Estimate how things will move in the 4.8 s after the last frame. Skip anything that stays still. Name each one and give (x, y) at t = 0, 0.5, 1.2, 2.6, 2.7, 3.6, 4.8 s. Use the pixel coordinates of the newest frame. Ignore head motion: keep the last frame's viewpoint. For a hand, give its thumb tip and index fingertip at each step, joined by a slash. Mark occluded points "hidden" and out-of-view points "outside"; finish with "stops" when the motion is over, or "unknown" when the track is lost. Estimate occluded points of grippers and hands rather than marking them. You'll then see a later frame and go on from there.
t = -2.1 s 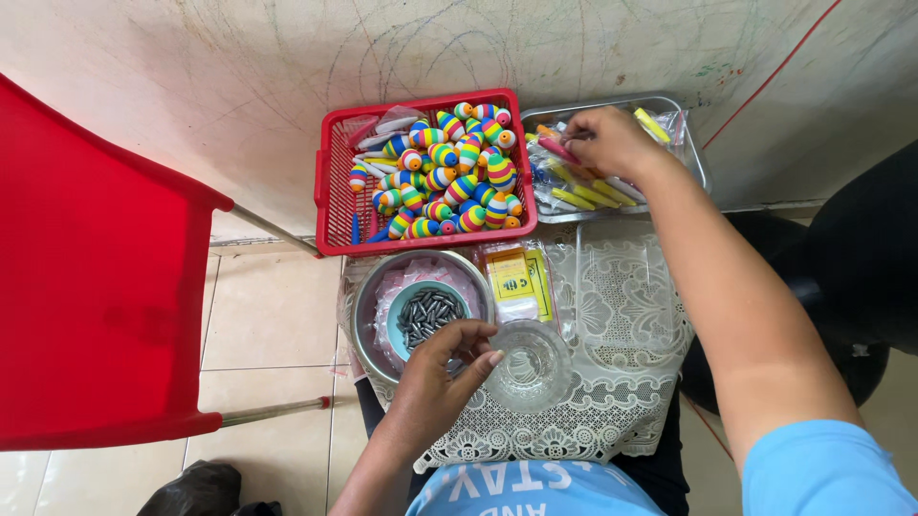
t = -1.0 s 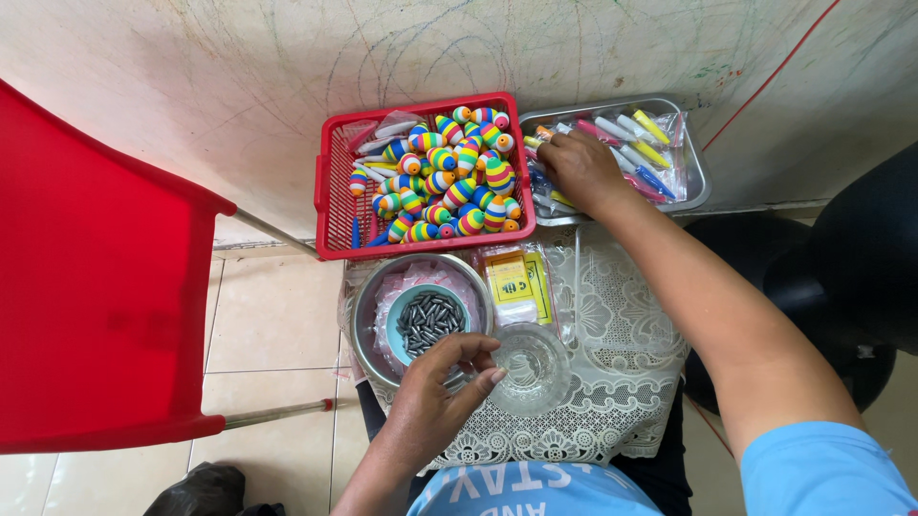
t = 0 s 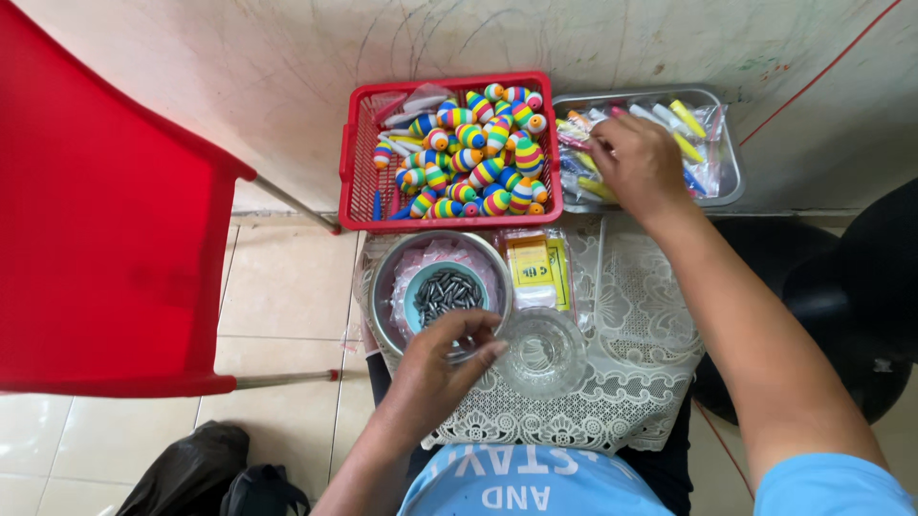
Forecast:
left hand: (503, 352)/(500, 323) (389, 289)/(388, 286) (494, 282)/(479, 269) (455, 250)/(455, 258) (451, 247)/(452, 257) (391, 235)/(389, 237) (378, 202)/(365, 185)
right hand: (593, 140)/(598, 142) (597, 296)/(586, 300) (541, 326)/(539, 322) (549, 329)/(547, 328) (548, 330)/(544, 328) (523, 323)/(519, 314) (586, 340)/(584, 333)

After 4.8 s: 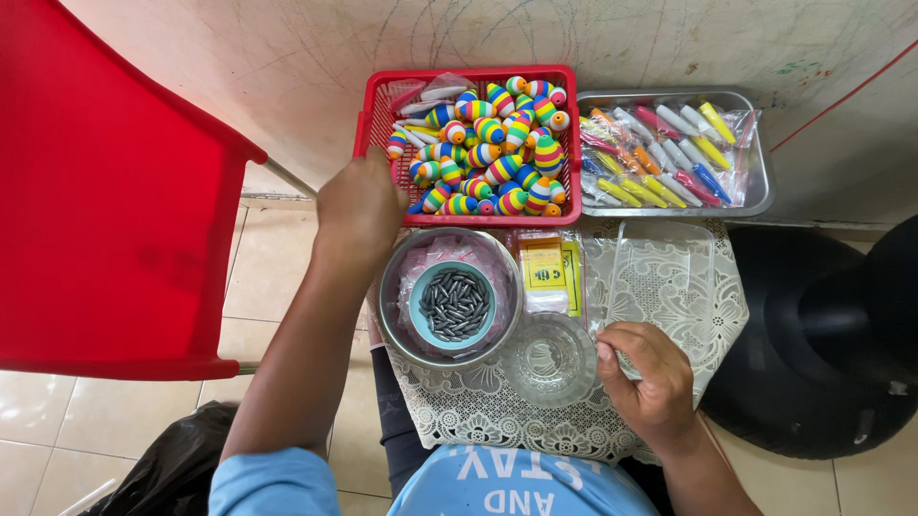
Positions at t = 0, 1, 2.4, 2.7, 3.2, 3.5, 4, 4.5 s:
small clear zip bag: hidden (527, 262) (558, 322) (554, 326) (550, 329) (542, 330) (544, 314) (538, 318)
left hand: (393, 193)/(380, 175) (525, 309)/(521, 284) (548, 333)/(545, 328) (540, 326)/(533, 323) (528, 320)/(512, 329) (549, 387)/(551, 286) (553, 322)/(539, 288) (561, 340)/(527, 263)
right hand: (601, 347)/(600, 340) (555, 275)/(550, 270) (580, 312)/(570, 306) (577, 313)/(569, 308) (586, 299)/(578, 313) (548, 308)/(591, 340) (550, 337)/(603, 285) (567, 313)/(570, 301)

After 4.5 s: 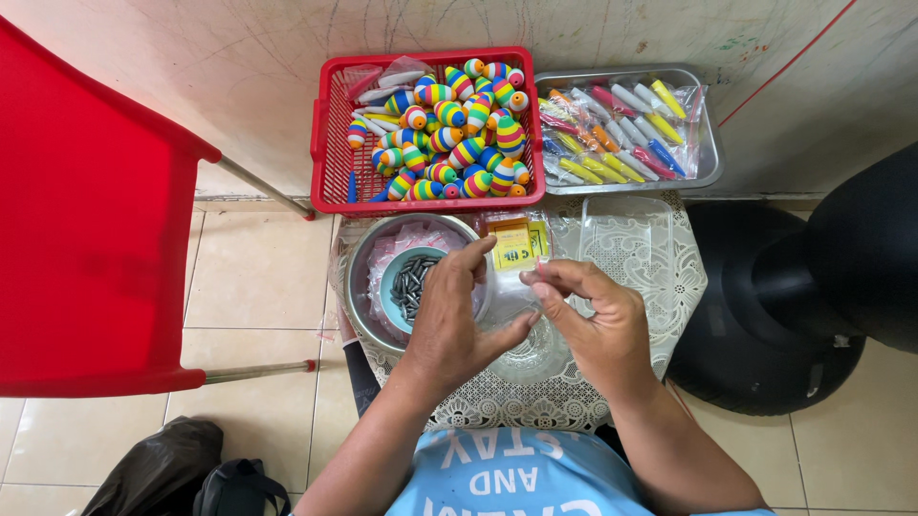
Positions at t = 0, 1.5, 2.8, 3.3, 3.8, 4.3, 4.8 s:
pink stick float: hidden hidden (436, 302) (448, 279) (462, 253) (477, 295) (484, 295)
small clear zip bag: (506, 297) (506, 303) (352, 266) (389, 303) (399, 287) (476, 292) (486, 292)
left hand: (531, 317)/(492, 242) (521, 305)/(515, 260) (378, 254)/(348, 222) (431, 313)/(392, 255) (433, 298)/(395, 238) (508, 305)/(480, 247) (505, 294)/(486, 246)
right hand: (535, 289)/(536, 277) (512, 310)/(500, 293) (538, 266)/(519, 249) (445, 292)/(438, 300) (483, 261)/(465, 256) (494, 303)/(488, 298) (482, 302)/(483, 296)

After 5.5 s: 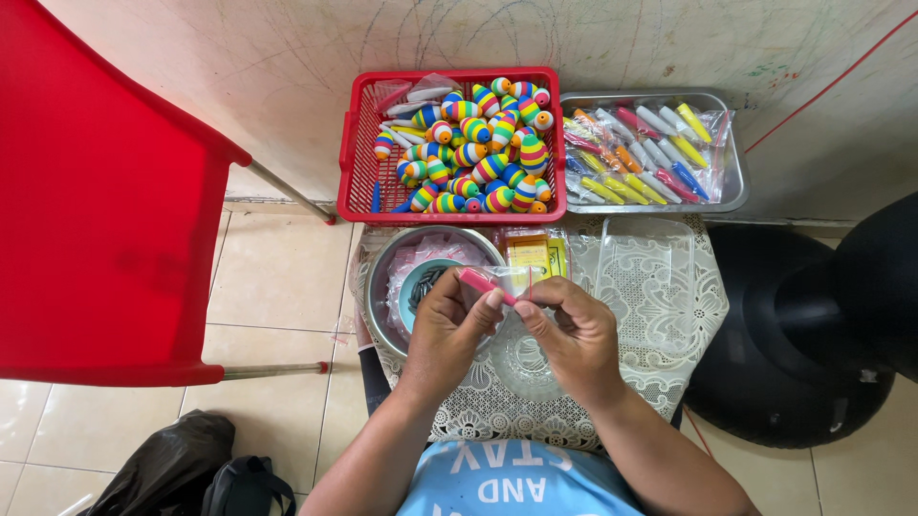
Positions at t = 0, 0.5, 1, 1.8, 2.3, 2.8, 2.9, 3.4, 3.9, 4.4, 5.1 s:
pink stick float: (486, 287) (487, 289) (487, 295) (493, 317) (488, 324) (481, 326) (481, 325) (480, 327) (479, 324) (494, 337) (492, 342)
small clear zip bag: (501, 281) (499, 282) (497, 290) (500, 314) (494, 320) (488, 319) (488, 319) (489, 321) (491, 324) (501, 331) (509, 332)
left hand: (498, 294)/(492, 291) (493, 288)/(491, 277) (511, 303)/(502, 288) (521, 319)/(515, 314) (520, 324)/(515, 317) (518, 319)/(514, 314) (517, 317)/(510, 315) (515, 320)/(506, 318) (511, 327)/(504, 324) (504, 321)/(500, 323) (525, 340)/(519, 310)
right hand: (528, 304)/(521, 305) (524, 310)/(525, 303) (524, 304)/(519, 299) (520, 323)/(519, 315) (519, 330)/(516, 329) (518, 325)/(511, 325) (520, 323)/(513, 323) (521, 325)/(515, 328) (517, 328)/(512, 314) (522, 335)/(521, 345) (523, 342)/(519, 346)

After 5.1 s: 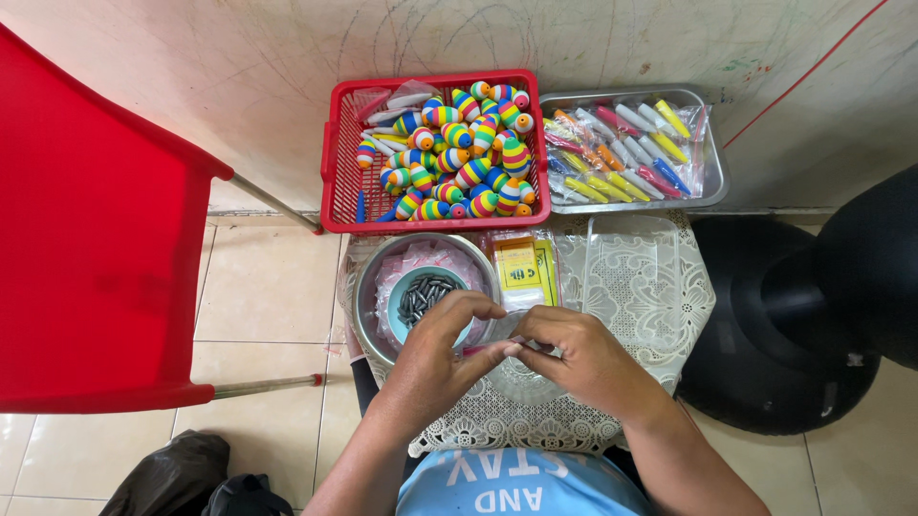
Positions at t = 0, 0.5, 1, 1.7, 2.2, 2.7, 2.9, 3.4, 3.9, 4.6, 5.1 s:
pink stick float: (480, 348) (488, 331) (480, 331) (550, 278) (667, 150) (561, 119) (557, 123) (630, 127) (579, 146) hidden hidden
small clear zip bag: (498, 337) (504, 328) (496, 328) (555, 283) (677, 140) (568, 115) (563, 117) (637, 120) (584, 140) hidden hidden
left hand: (514, 344)/(506, 315) (507, 339)/(502, 321) (503, 340)/(497, 328) (480, 334)/(469, 303) (478, 337)/(468, 307) (469, 344)/(459, 309) (466, 341)/(457, 307) (481, 342)/(473, 310) (480, 346)/(474, 316) stops
right hand: (512, 347)/(509, 351) (512, 334)/(503, 337) (504, 341)/(500, 337) (576, 285)/(565, 273) (688, 151)/(696, 148) (566, 122)/(574, 115) (574, 113)/(575, 109) (653, 119)/(659, 118) (594, 144)/(602, 126) (572, 148)/(580, 151) (566, 155)/(570, 153)

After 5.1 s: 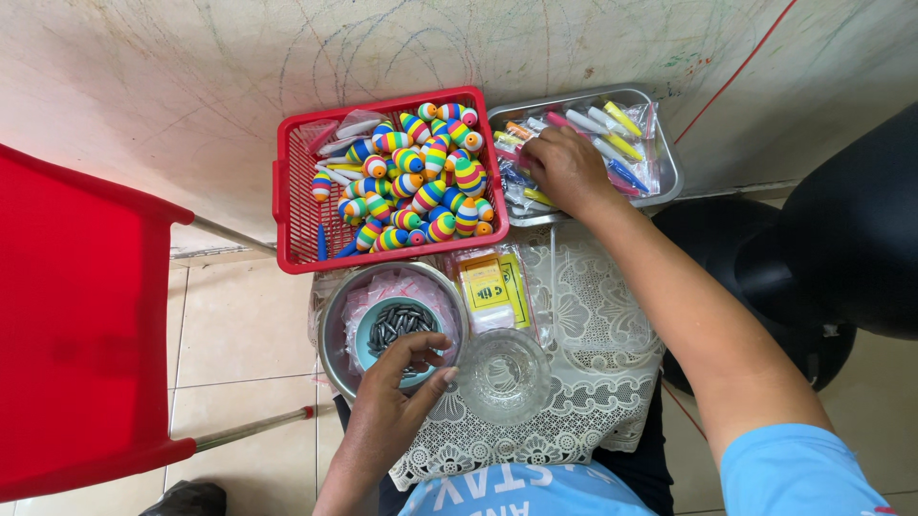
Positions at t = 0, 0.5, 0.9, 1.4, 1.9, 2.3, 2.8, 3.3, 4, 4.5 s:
left hand: (453, 373)/(447, 344) (450, 373)/(445, 346) (442, 371)/(436, 342) (371, 347)/(363, 328) (371, 342)/(372, 335) (353, 346)/(350, 348) (373, 342)/(370, 336) (341, 329)/(342, 324) (296, 157)/(285, 151) (297, 128)/(290, 137)
right hand: (526, 163)/(530, 161) (550, 142)/(541, 141) (536, 163)/(533, 160) (548, 182)/(543, 169) (514, 378)/(509, 368) (491, 385)/(484, 382) (493, 387)/(489, 385) (501, 376)/(495, 375) (511, 373)/(506, 364) (527, 359)/(524, 349)

